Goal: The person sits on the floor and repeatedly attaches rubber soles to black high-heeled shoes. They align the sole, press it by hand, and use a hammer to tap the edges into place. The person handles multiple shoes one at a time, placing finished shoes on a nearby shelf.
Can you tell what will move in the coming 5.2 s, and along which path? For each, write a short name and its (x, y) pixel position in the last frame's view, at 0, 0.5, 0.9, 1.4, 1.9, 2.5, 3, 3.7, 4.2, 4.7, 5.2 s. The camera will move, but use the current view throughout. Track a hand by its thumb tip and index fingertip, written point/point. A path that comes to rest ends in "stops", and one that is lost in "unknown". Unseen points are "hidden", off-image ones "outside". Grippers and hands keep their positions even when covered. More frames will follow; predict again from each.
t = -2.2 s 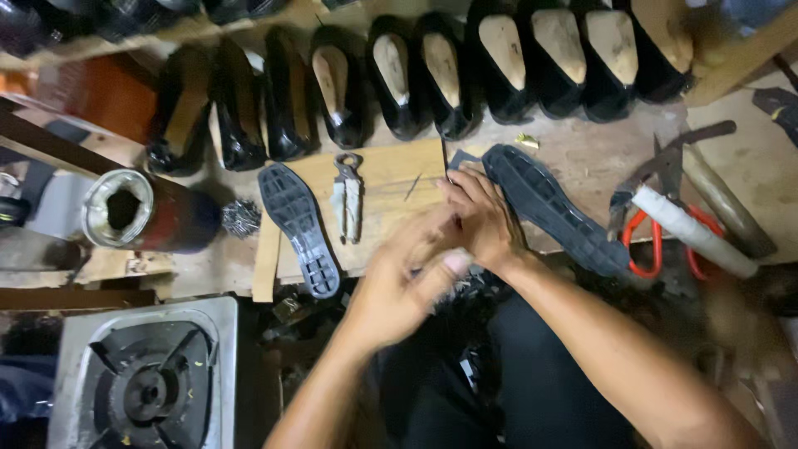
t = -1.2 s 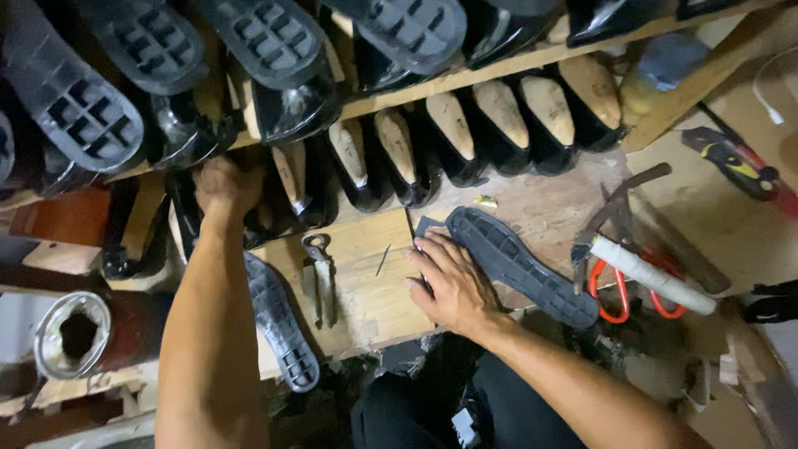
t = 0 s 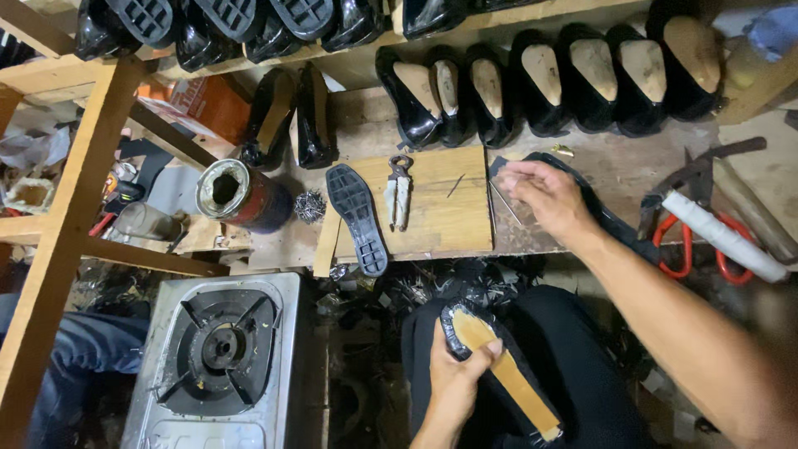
black shoe on a wooden last: (503, 372) (546, 354) (546, 357) (545, 354) (555, 370) (554, 379) (546, 361) (534, 360) (536, 369) (527, 370) (529, 372)
black rubber sole: (596, 212) (579, 203) (622, 191) (607, 312) (566, 379) (566, 377) (564, 383) (541, 402) (535, 410) (524, 409) (525, 413)
left hand: (494, 346)/(470, 313) (519, 331)/(492, 303) (509, 333)/(482, 301) (504, 333)/(480, 297) (461, 327)/(512, 299) (504, 357)/(523, 305) (515, 358)/(507, 309) (485, 375)/(483, 336) (477, 385)/(476, 358) (483, 390)/(484, 378) (479, 398)/(477, 382)
right hand: (505, 185)/(502, 170) (559, 224)/(566, 192) (631, 180)/(630, 162) (623, 293)/(611, 276) (576, 371)/(566, 360) (573, 369)/(563, 357) (571, 379)/(564, 369) (541, 404)/(539, 386) (557, 422)/(560, 408) (543, 408)/(552, 401) (568, 433)/(567, 415)

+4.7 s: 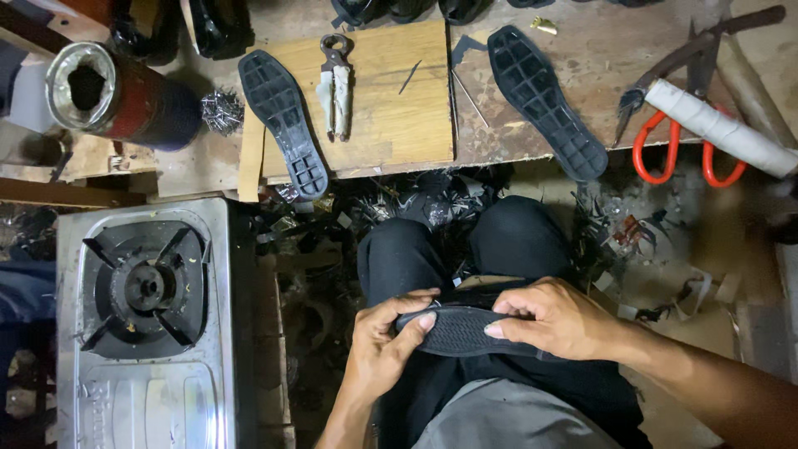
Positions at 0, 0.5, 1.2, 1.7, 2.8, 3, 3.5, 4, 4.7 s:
black shoe on a wooden last: (476, 299) (479, 301) (477, 296) (480, 293) (486, 273) (487, 272) (492, 266) (495, 261) (506, 294)
black rubber sole: (474, 333) (475, 335) (474, 329) (477, 327) (489, 338) (491, 336) (494, 328) (497, 321) (504, 358)
left hand: (430, 318)/(431, 305) (427, 323)/(426, 307) (432, 320)/(431, 297) (451, 317)/(449, 295) (468, 325)/(454, 296) (476, 314)/(466, 291) (483, 288)/(468, 276) (485, 272)/(470, 268) (514, 327)/(490, 292)
right hand: (494, 330)/(504, 321) (517, 353)/(518, 334) (505, 327)/(511, 319) (501, 327)/(508, 317) (503, 316)/(503, 292) (502, 323)/(506, 294) (501, 308)/(512, 288) (500, 293)/(509, 278) (515, 330)/(527, 311)

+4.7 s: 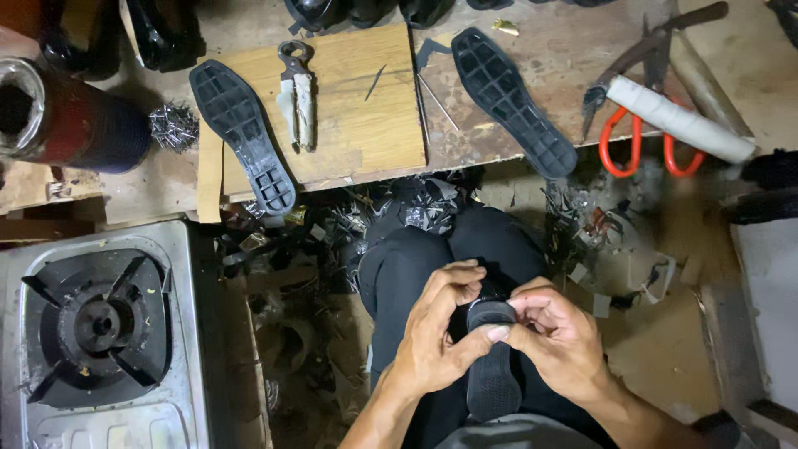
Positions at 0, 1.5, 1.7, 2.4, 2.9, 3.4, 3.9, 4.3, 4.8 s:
black shoe on a wooden last: (489, 297) (473, 399) (471, 407) (463, 409) (471, 407) (465, 411) (459, 410) (450, 416) (459, 427)
black rubber sole: (493, 362) (481, 414) (476, 421) (466, 426) (464, 434) (460, 437) (460, 440) (456, 444) outside
left hand: (500, 330)/(473, 297) (484, 423)/(477, 398) (478, 438)/(476, 418) outside/(470, 412) outside/(466, 427) outside/(466, 424) (437, 445)/(429, 422) outside/(424, 426) outside/(424, 447)
right hand: (500, 331)/(511, 311) (490, 413)/(502, 395) (488, 419)/(497, 401) (477, 432)/(489, 408) (479, 431)/(490, 415) (477, 436)/(487, 419) (485, 446)/(495, 419) (480, 445)/(495, 429) (494, 445)/(513, 427)

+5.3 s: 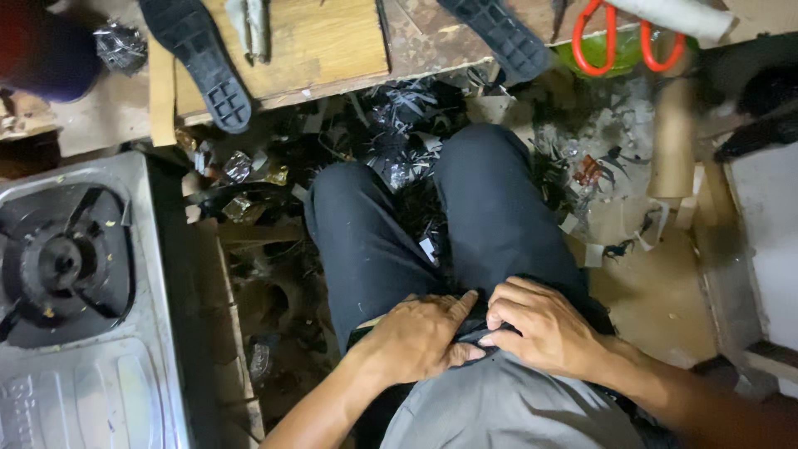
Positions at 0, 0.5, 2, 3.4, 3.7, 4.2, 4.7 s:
black shoe on a wooden last: (464, 327) (475, 324) (463, 334) (453, 269) (433, 264) (444, 260) (451, 265)
black rubber sole: (474, 343) (491, 336) (474, 351) (448, 298) (436, 285) (446, 280) (454, 284)
left hand: (481, 358)/(468, 291) (477, 352)/(467, 305) (473, 366)/(465, 308) (397, 258)/(369, 210) (373, 273)/(352, 280) (440, 289)/(426, 238) (444, 296)/(431, 261)
right hand: (490, 341)/(504, 326) (511, 339)/(510, 303) (487, 358)/(488, 330) (498, 271)/(491, 215) (476, 296)/(470, 243) (467, 295)/(468, 267) (466, 297)/(482, 272)

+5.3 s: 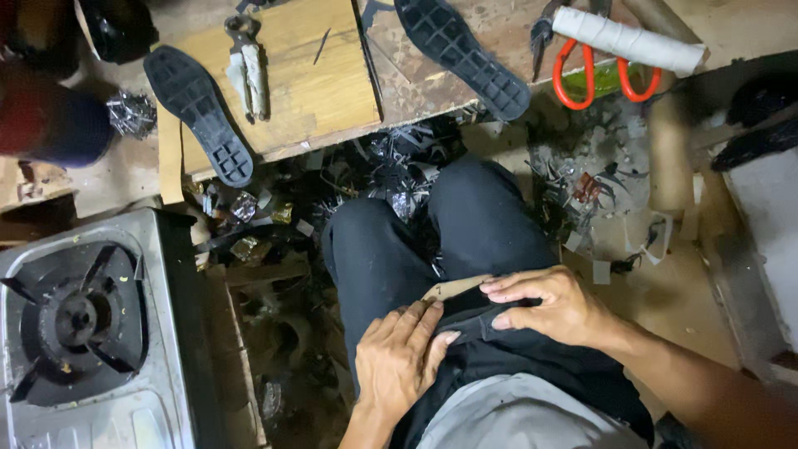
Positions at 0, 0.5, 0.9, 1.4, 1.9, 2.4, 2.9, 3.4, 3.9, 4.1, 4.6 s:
black shoe on a wooden last: (466, 304) (447, 316) (445, 324) (444, 354) (463, 318) (467, 320) (463, 314) (457, 305) (449, 290) (438, 280) (502, 345)
black rubber sole: (474, 324) (455, 337) (446, 353) (448, 364) (473, 308) (486, 314) (482, 306) (475, 298) (466, 287) (453, 285) (513, 346)
hammer with white-wrapped handle: (607, 34) (607, 34) (607, 34) (607, 34) (618, 13) (574, 274) (538, 301) (510, 239) (496, 216) (520, 239) (628, 400)
left hand: (454, 335)/(436, 303) (410, 377)/(387, 329) (437, 382)/(412, 331) (405, 316)/(395, 317) (424, 256)/(412, 214) (432, 236)/(437, 228) (441, 228)/(443, 227) (464, 244)/(444, 226) (472, 256)/(437, 209) (471, 270)/(443, 210) (522, 362)/(506, 304)
right hand: (504, 326)/(494, 299) (497, 333)/(485, 296) (457, 364)/(440, 321) (455, 313)/(442, 296) (563, 26)/outside (534, 251)/(515, 221) (499, 305)/(497, 285) (481, 246)/(474, 240) (476, 228)/(465, 225) (510, 260)/(489, 240) (570, 382)/(548, 344)

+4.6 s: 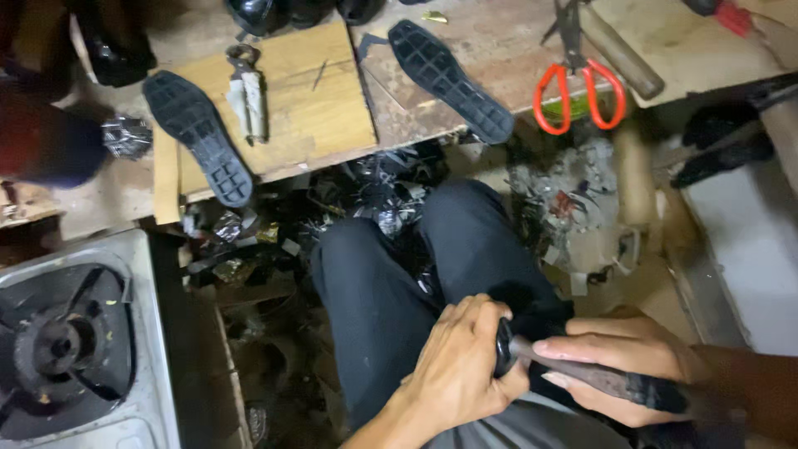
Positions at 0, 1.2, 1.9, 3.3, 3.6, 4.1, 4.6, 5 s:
black shoe on a wooden last: (501, 349) (544, 384) (545, 409) (451, 300) (438, 298) (442, 306) (449, 315) (445, 312)
black rubber sole: (511, 349) (555, 388) (557, 410) (473, 296) (458, 294) (466, 298) stops
hammer with white-wrapped handle: (617, 387) (649, 362) (668, 401) (575, 377) (581, 389) (580, 368) (555, 337) (549, 329)
left hand: (519, 364)/(503, 311) (558, 411)/(556, 339) (544, 434)/(560, 347) (431, 294)/(474, 295) (421, 296)/(468, 307) (435, 314)/(465, 316) (444, 330)/(469, 324) (443, 336)/(456, 312)
right hand: (562, 380)/(542, 346) (601, 374)/(579, 345) (628, 424)/(595, 384) (528, 376)/(516, 332) (548, 392)/(539, 353) (540, 374)/(538, 344) (509, 325)/(502, 309) (504, 331)/(499, 312)

